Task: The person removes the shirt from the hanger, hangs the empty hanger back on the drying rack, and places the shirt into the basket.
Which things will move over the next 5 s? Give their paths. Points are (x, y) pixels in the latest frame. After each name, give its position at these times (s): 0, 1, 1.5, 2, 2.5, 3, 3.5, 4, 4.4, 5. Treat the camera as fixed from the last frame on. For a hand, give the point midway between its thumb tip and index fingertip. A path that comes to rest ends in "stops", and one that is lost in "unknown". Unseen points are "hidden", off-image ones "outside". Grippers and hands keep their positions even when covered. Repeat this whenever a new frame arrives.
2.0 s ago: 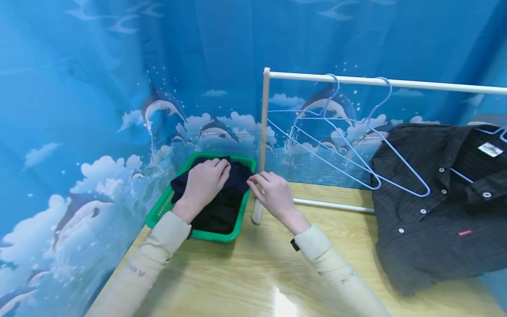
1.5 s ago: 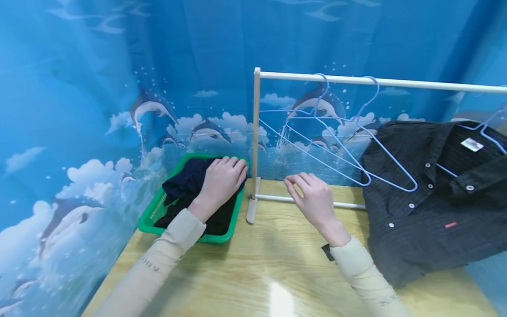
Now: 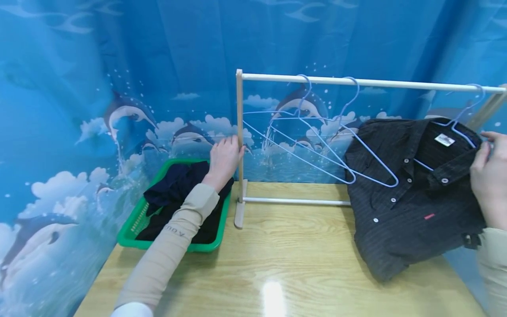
dark pinstriped button-up shirt: (414, 192) (410, 188) (407, 190) (399, 215) (390, 223) (388, 227) (385, 228) (378, 230) (362, 227) (341, 228)
light blue wire hanger: (442, 151) (439, 146) (437, 153) (418, 182) (402, 205) (398, 212) (389, 212) (376, 210) (362, 209) (338, 208)
right hand: (490, 136) (486, 149) (481, 160) (459, 194) (442, 219) (437, 230) (429, 228) (416, 223) (404, 221) (378, 216)

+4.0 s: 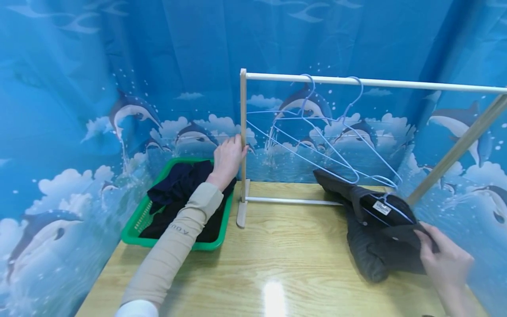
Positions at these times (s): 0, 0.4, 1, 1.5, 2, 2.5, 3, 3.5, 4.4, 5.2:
dark pinstriped button-up shirt: (382, 232) (365, 229) (344, 230) (326, 230) (314, 227) (297, 229) (288, 231) stops
light blue wire hanger: (379, 211) (365, 210) (341, 209) (326, 207) (318, 199) (306, 196) (286, 192) (285, 189) (284, 190) (280, 191)
left hand: (244, 145) (244, 145) (244, 146) (244, 148) (250, 173) (233, 183) (212, 179) (209, 185) (213, 188) (217, 187)
right hand: (421, 226) (408, 223) (381, 218) (367, 214) (357, 206) (342, 195) (328, 196) (341, 188) (340, 189) (333, 191)

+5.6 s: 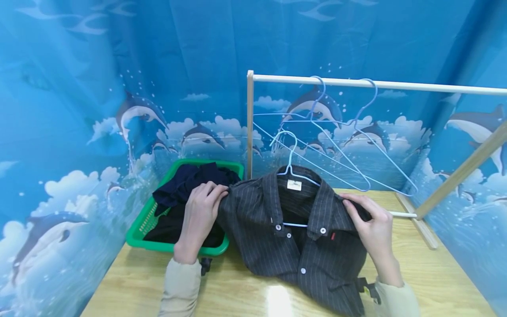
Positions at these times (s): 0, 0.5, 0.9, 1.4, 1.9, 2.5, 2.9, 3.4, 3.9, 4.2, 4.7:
light blue wire hanger: (288, 198) (288, 198) (281, 203) (276, 206) (274, 208) (274, 205) (277, 203) stops
left hand: (227, 191) (230, 191) (239, 193) (244, 195) stops
right hand: (344, 198) (345, 198) (339, 200) (333, 202) (334, 203) (349, 200) (367, 194) (362, 193) (340, 201) (334, 203) (336, 204)

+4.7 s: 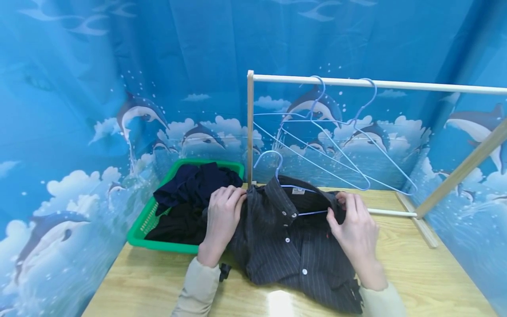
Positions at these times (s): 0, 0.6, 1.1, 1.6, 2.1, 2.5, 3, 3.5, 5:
light blue wire hanger: (279, 200) (282, 201) (284, 201) (275, 196) (272, 195) (270, 195) (265, 192) (265, 190) (289, 196)
left hand: (246, 194) (245, 194) (246, 194) (241, 191) (239, 190) (237, 189) (232, 186) (230, 186) (237, 188)
right hand: (336, 203) (357, 196) (364, 195) (353, 196) (354, 197) (364, 195) (358, 198) (352, 192) (357, 198)

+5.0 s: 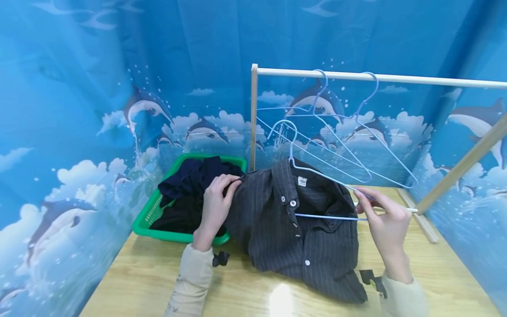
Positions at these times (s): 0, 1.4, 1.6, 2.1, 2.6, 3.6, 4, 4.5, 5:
dark pinstriped button-up shirt: (295, 232) (290, 233) (291, 233) (289, 234) (288, 234) (288, 235) (289, 236) (290, 235) (291, 242)
light blue wire hanger: (292, 188) (357, 164) (344, 165) (322, 162) (312, 138) (299, 139) stops
left hand: (240, 181) (225, 176) (227, 177) (228, 178) (230, 178) (231, 179) (233, 179) (240, 180) (269, 193)
right hand: (358, 190) (433, 185) (421, 184) (386, 180) (365, 155) (338, 157) (351, 168) (347, 185) (290, 199)

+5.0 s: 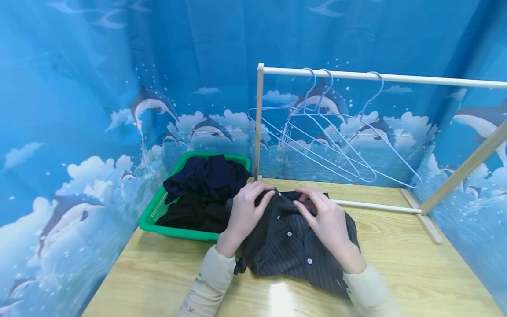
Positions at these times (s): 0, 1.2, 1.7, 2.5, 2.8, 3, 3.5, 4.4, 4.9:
dark pinstriped button-up shirt: (295, 240) (305, 240) (312, 243) (312, 242) (313, 242) (311, 242) (304, 244) (298, 246) (298, 246)
left hand: (274, 191) (291, 202) (301, 240) (303, 242) (303, 244) (301, 247) (293, 234) (288, 237) (287, 236)
right hand: (295, 197) (319, 206) (332, 234) (320, 242) (318, 241) (315, 242) (308, 241) stops

